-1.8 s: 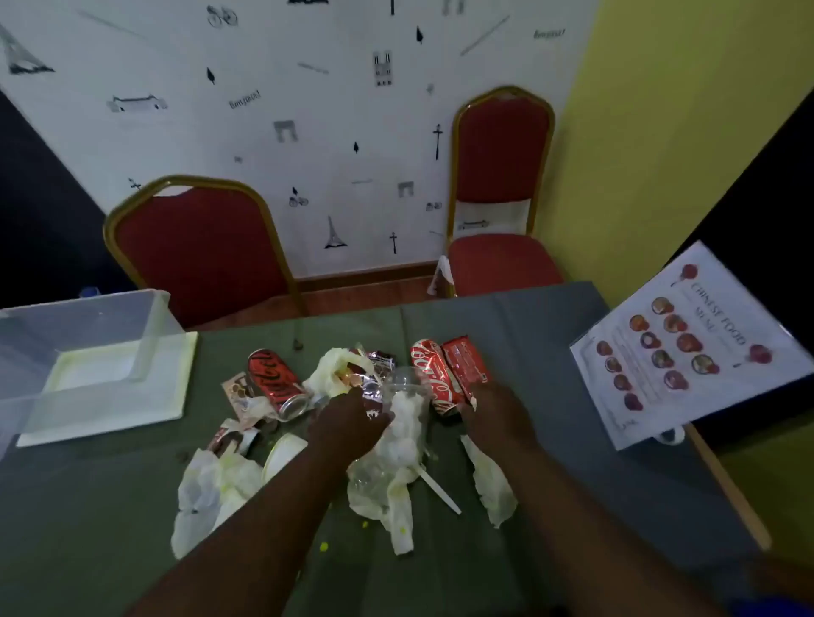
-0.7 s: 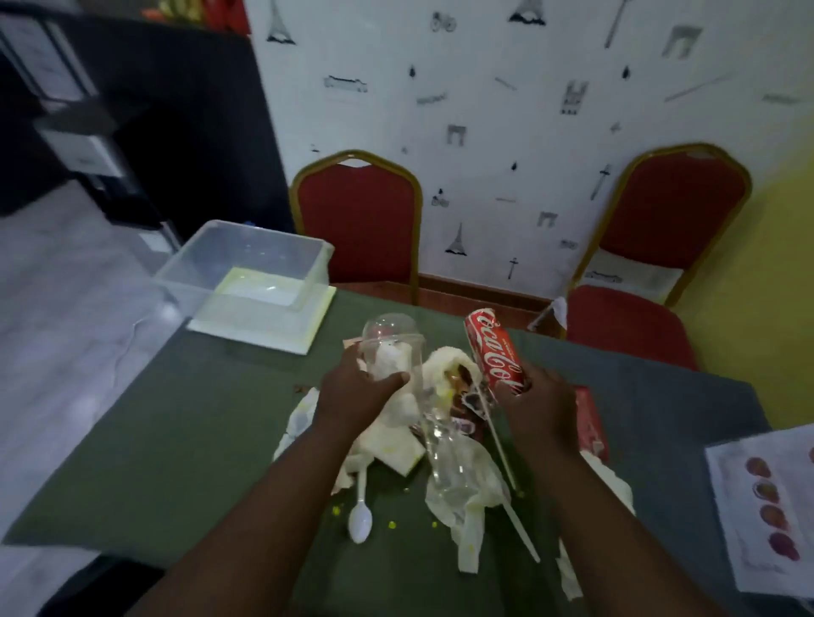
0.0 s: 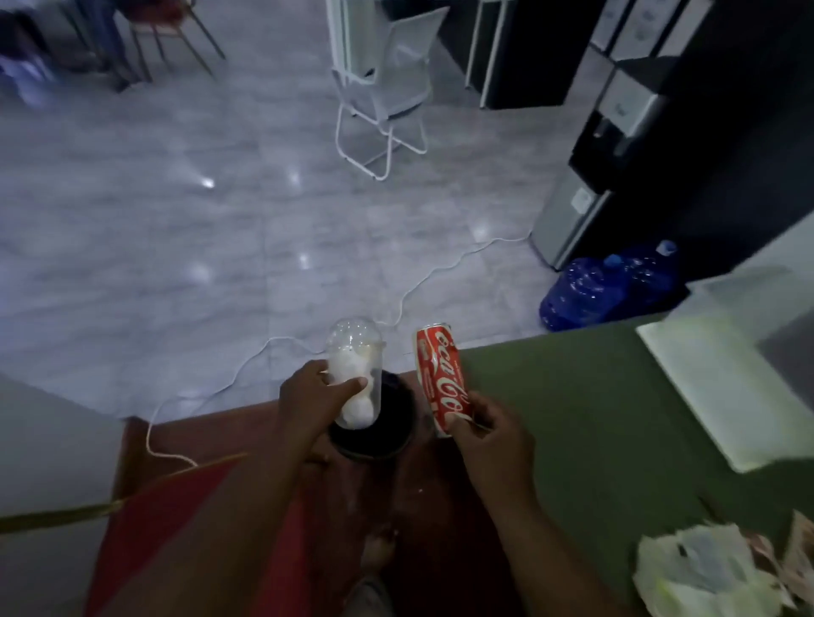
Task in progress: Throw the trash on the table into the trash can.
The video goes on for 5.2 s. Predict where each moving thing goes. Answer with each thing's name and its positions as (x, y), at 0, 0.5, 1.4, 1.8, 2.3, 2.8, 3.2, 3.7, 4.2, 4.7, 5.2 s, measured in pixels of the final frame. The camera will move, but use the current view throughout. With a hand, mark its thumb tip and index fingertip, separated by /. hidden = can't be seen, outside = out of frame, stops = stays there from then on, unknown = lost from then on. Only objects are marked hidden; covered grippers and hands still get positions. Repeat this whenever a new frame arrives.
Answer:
clear plastic cup with dome lid: (356, 371) (349, 463) (366, 425) stops
red Coca-Cola can with white lettering: (444, 378) (390, 445) (390, 424) stops
white paper cup: outside outside outside outside outside outside outside (618, 446) (344, 384) (352, 443) (359, 439)
clear plastic bottle: outside outside outside outside outside outside outside (727, 532) (409, 406) (391, 448) (378, 431)
left hand: (370, 380)/(336, 365) (346, 437)/(336, 445) (358, 389)/(345, 403) (446, 327)/(412, 311) outside/(733, 490) outside outside (681, 507)/(617, 432) (346, 395)/(309, 379) (346, 428)/(328, 429) (352, 427)/(340, 435)
right hand: (449, 419)/(461, 395) (383, 441)/(388, 439) (381, 424)/(387, 421) (500, 378)/(519, 359) outside outside outside outside/(786, 611) (400, 443)/(410, 428) (379, 444)/(383, 450) (391, 437)/(389, 446)

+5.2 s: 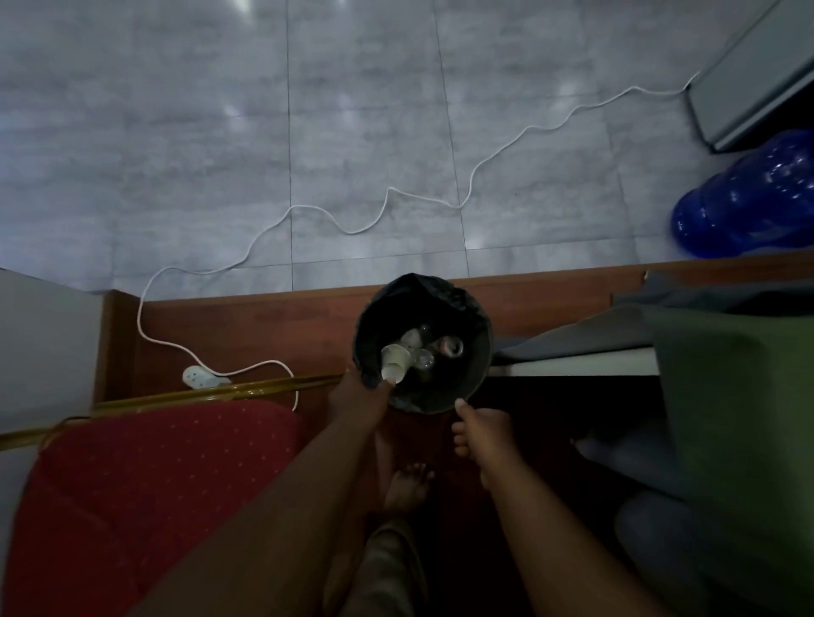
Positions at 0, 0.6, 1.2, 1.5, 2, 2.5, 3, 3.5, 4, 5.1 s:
crumpled stained white tissue: outside outside outside outside outside hidden hidden (382, 344) (419, 336) (428, 388)
red Coca-Cola can with black lettering: outside outside outside outside outside hidden hidden (497, 376) (463, 368) (448, 377)
left hand: (395, 377)/(375, 381) (566, 336)/(462, 299) unknown
right hand: (458, 406)/(453, 420) (788, 499)/(737, 401) unknown

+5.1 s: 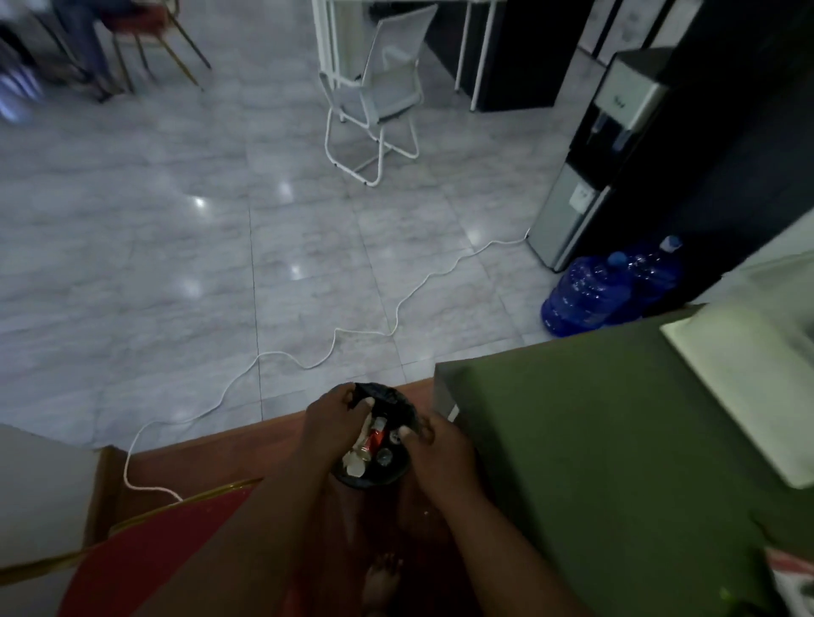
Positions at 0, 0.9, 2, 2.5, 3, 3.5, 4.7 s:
yellow-stained tissue: outside outside outside outside (450, 376) (340, 419) (359, 421)
flat white tissue: outside outside outside outside (545, 464) (380, 431) (382, 449)
left hand: (372, 399)/(356, 388) outside outside outside (434, 390)/(443, 379) (315, 413)/(314, 420) (345, 417)/(344, 412)
right hand: (399, 428)/(409, 412) outside outside outside (600, 482)/(593, 464) (390, 417)/(385, 412) (386, 420)/(393, 405)

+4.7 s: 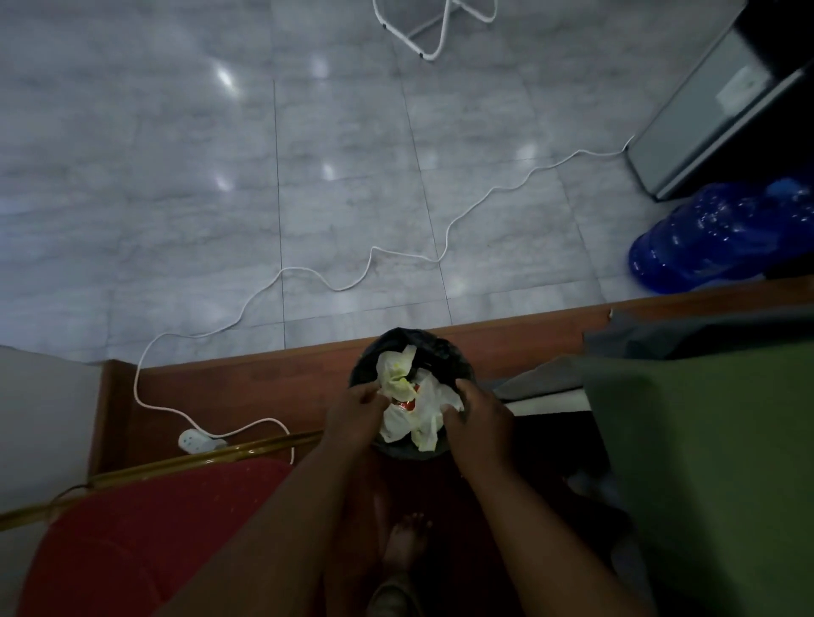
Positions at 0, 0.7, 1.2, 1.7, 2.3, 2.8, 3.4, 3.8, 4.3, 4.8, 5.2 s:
large crumpled white tissue: hidden hidden hidden hidden hidden hidden hidden (640, 569) (440, 448) (424, 395) (427, 412)
long pale chopstick: hidden hidden hidden hidden hidden hidden outside (468, 526) (376, 459) (395, 451) (407, 499)
left hand: (388, 394)/(385, 383) outside/(734, 523) unknown

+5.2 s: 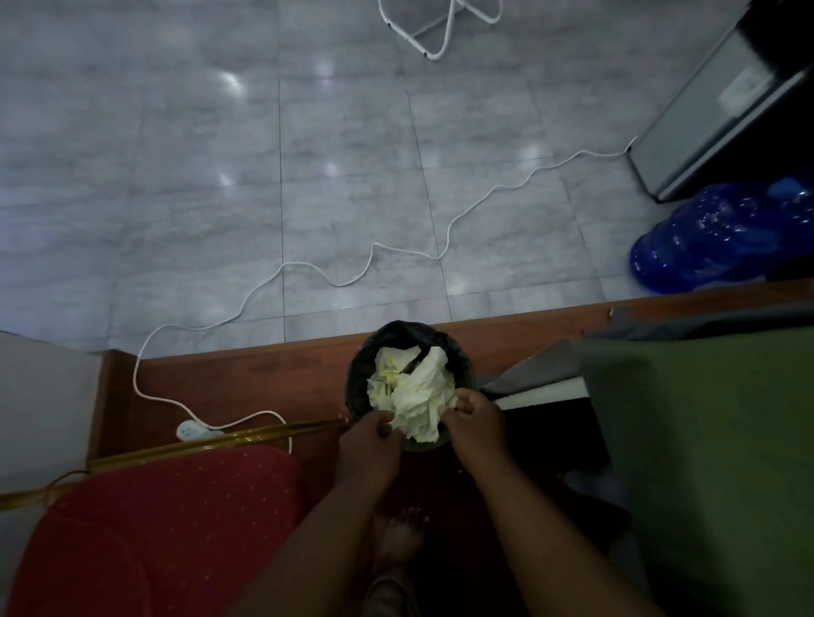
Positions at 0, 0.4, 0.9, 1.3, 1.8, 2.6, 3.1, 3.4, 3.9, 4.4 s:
black bent straw: outside outside outside outside outside outside outside outside (443, 533) (382, 424)
white plastic spoon: outside outside outside outside outside outside outside outside outside (379, 447)
white plastic fork: outside outside outside outside outside hidden hidden outside (655, 558) (454, 413)
left hand: (403, 426)/(395, 414) (461, 444)/(428, 401) unknown
right hand: (442, 410)/(454, 393) (534, 422)/(555, 370) unknown

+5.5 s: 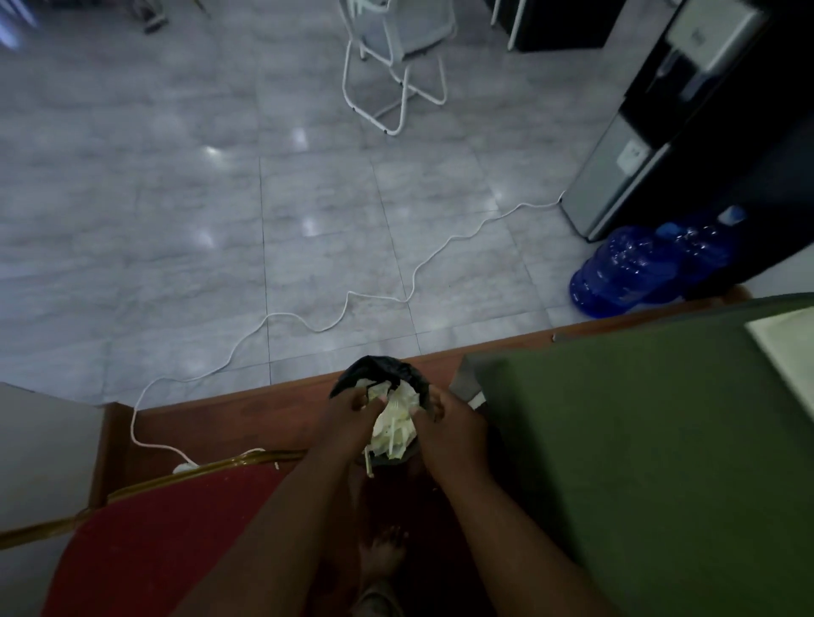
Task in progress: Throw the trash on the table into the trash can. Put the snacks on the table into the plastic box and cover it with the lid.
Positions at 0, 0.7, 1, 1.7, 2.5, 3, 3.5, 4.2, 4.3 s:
left hand: (385, 398)/(379, 399) outside/(731, 416) outside outside outside outside outside outside outside
right hand: (414, 406)/(425, 385) outside outside outside unknown

